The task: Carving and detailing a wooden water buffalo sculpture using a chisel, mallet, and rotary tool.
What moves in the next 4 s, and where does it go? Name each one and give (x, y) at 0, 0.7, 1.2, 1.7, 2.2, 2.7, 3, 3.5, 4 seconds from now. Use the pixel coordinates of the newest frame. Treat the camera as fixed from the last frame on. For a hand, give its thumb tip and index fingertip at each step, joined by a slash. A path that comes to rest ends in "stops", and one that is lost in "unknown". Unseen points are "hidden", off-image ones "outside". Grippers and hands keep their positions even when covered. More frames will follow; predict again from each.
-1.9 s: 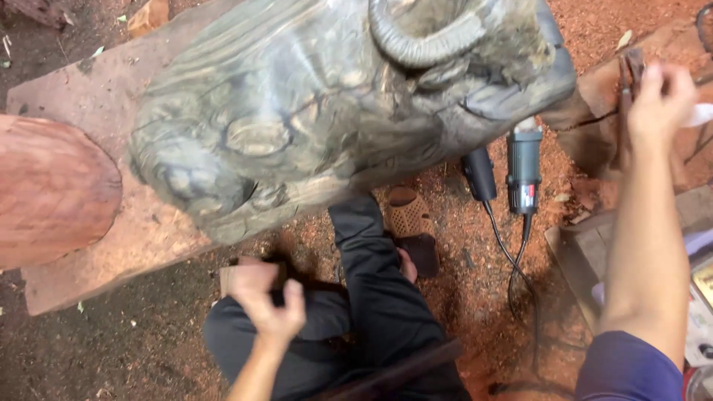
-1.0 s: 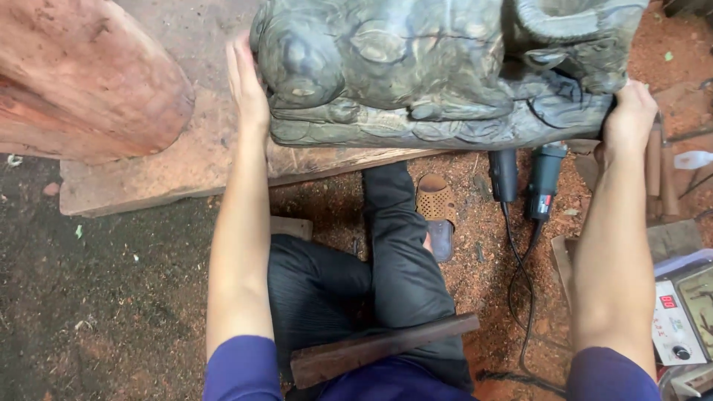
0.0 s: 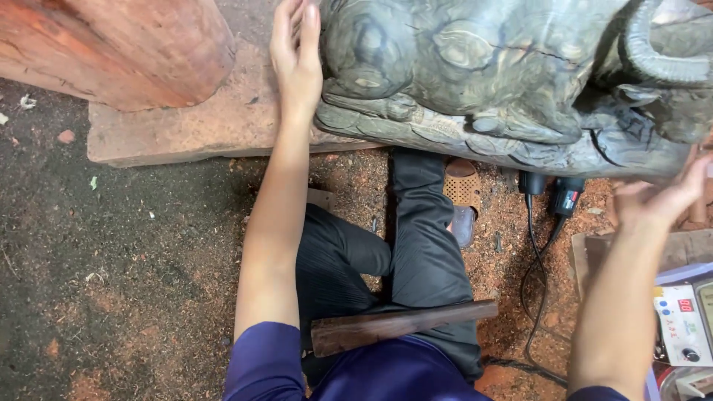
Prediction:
dark wooden mallet: (399, 324) (399, 324) (399, 324) (399, 324) (399, 324) (399, 324) (392, 340) (424, 339) (609, 247)
black corded rotary tool: hidden hidden outside outside (650, 340) (460, 242) (451, 240) (436, 227) (443, 238)
left hand: (314, 17)/outside (408, 167)/(413, 147) (424, 239)/(430, 223) (420, 231)/(422, 216) (508, 298)/(528, 278) (460, 217)/(471, 218) (447, 213)/(457, 216) (425, 191)/(439, 199) (432, 200)/(442, 210)
right hand: outside/(693, 129) (437, 238)/(443, 219) (597, 314)/(601, 312) (710, 388)/outside (641, 350)/(642, 352) (438, 343)/(423, 315) (435, 351)/(432, 327) (479, 374)/(489, 361) (594, 268)/(605, 274)

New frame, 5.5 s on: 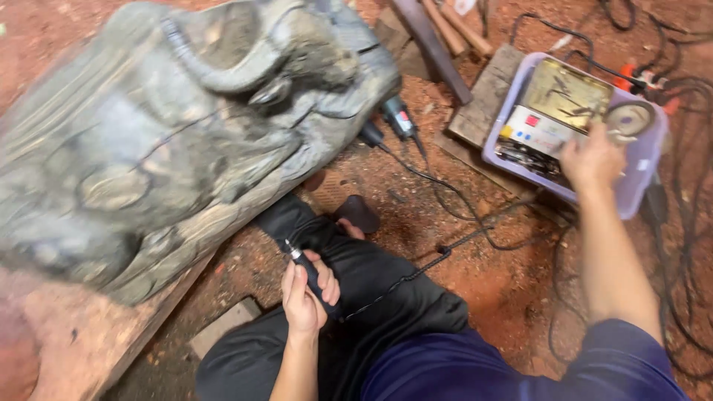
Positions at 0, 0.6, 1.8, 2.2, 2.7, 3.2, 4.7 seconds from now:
black corded rotary tool: (313, 281) (281, 312) (283, 304) (262, 318) (223, 332) (250, 323) (221, 317)
left hand: (297, 267)/(314, 256) (269, 289)/(285, 283) (264, 282)/(278, 280) (241, 302)/(255, 289) (176, 322)/(183, 309) (207, 307)/(217, 296) (165, 313)/(180, 309)
right hand: (574, 138)/(593, 126) (560, 146)/(578, 140) (575, 127)/(583, 124) (307, 316)/(281, 270) (237, 331)/(208, 295) (258, 326)/(232, 290) (238, 295)/(220, 261)

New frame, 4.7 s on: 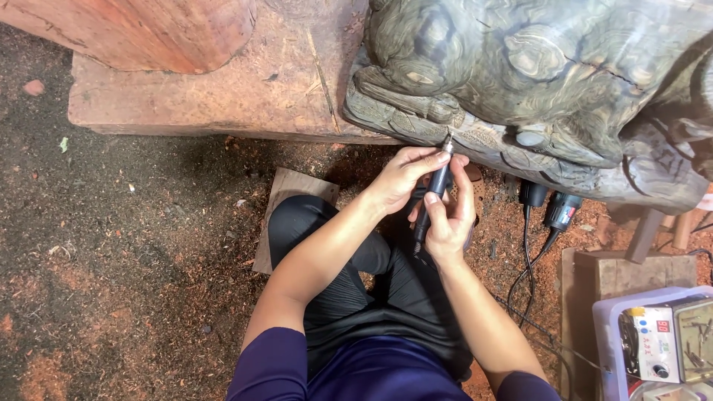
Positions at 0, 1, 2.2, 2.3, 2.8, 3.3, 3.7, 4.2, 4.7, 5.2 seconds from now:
black corded rotary tool: (432, 197) (449, 207) (109, 241) (75, 237) (40, 242) (213, 214) (508, 290) (556, 286) (605, 243) (573, 206)
left hand: (455, 155)/(458, 165) (468, 171)/(470, 180) (28, 214)/(40, 185) (17, 220)/(12, 204) outside (160, 124)/(172, 137) (489, 215)/(513, 223) (552, 212)/(576, 223) (563, 188)/(583, 192) (524, 170)/(534, 171)
right hand: (435, 194)/(457, 161) (449, 204)/(474, 174) (538, 389)/(531, 389) (550, 389)/(534, 396) outside outside (511, 390)/(489, 346) (533, 287)/(540, 263) (565, 236)/(577, 201) (538, 187)/(539, 170)

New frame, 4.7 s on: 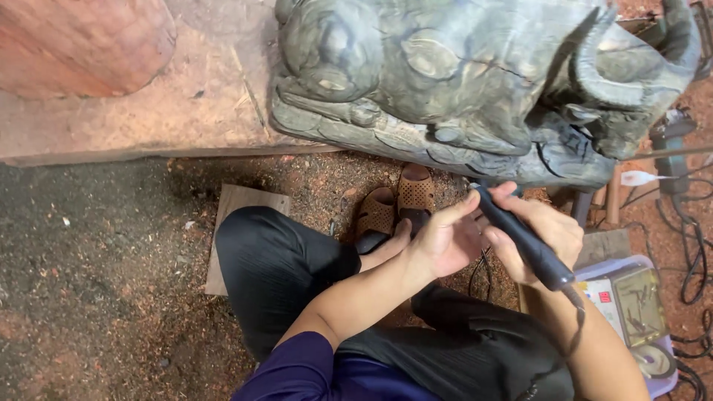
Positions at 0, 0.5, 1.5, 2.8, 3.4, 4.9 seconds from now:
black corded rotary tool: (521, 236) (493, 203) (476, 201) (484, 204) stops
left hand: (479, 186)/(500, 188) (450, 170)/(458, 171) (434, 171)/(443, 174) (445, 168)/(454, 166) stops
right hand: (486, 232)/(495, 197) (458, 186)/(460, 170) (441, 183)/(446, 168) (451, 184)/(456, 173) stops

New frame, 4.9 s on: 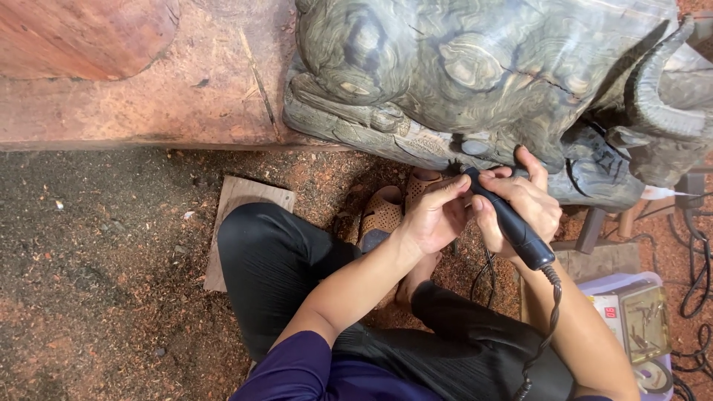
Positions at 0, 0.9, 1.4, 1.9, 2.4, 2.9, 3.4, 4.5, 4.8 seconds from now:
wooden water buffalo sculpture: (510, 87) (510, 87) (510, 87) (510, 87) (518, 72) (498, 67) (503, 77) (488, 96) (488, 96)
black corded rotary tool: (508, 219) (516, 221) (536, 287) (616, 234) (674, 196) (669, 186) (673, 200) (669, 289) (668, 324)
left hand: (465, 179)/(472, 179) (471, 181)/(477, 179) (499, 238)/(526, 232) (299, 97)/(288, 69) (293, 30)/outside (285, 17)/outside (295, 12)/outside outside outside
right hand: (476, 196)/(480, 181) (481, 194)/(485, 180) (506, 246)/(520, 226) unknown

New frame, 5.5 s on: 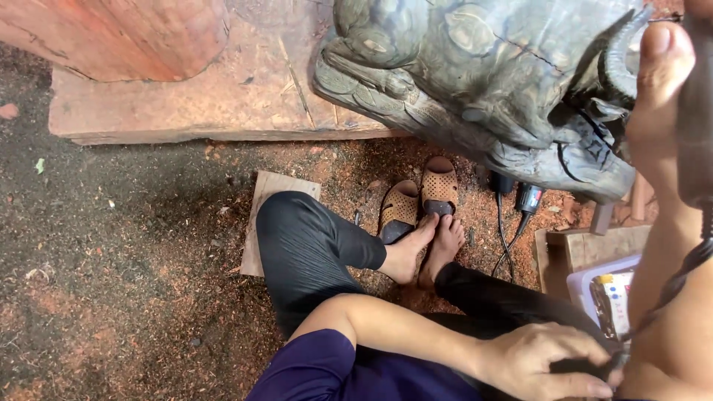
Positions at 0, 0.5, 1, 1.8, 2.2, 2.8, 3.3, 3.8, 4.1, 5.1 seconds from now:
black corded rotary tool: (696, 123) (596, 240) (528, 218) (512, 198) (507, 195) stops
left hand: (593, 393)/(602, 378) (417, 329)/(421, 338) (480, 200)/(493, 196) (467, 169)/(475, 168) (465, 166)/(470, 165) (464, 166)/(469, 166) (466, 168)/(474, 167) (468, 164)/(475, 164) (470, 165)/(475, 163) (467, 155)/(479, 179)
right hand: (674, 40)/(643, 63) (565, 192)/(582, 169) (492, 196)/(499, 172) (466, 174)/(472, 155) (464, 166)/(469, 153) (464, 164)/(470, 150) (467, 166)/(472, 152) (470, 165)/(474, 149) (471, 164)/(475, 148) (470, 169)/(472, 153)

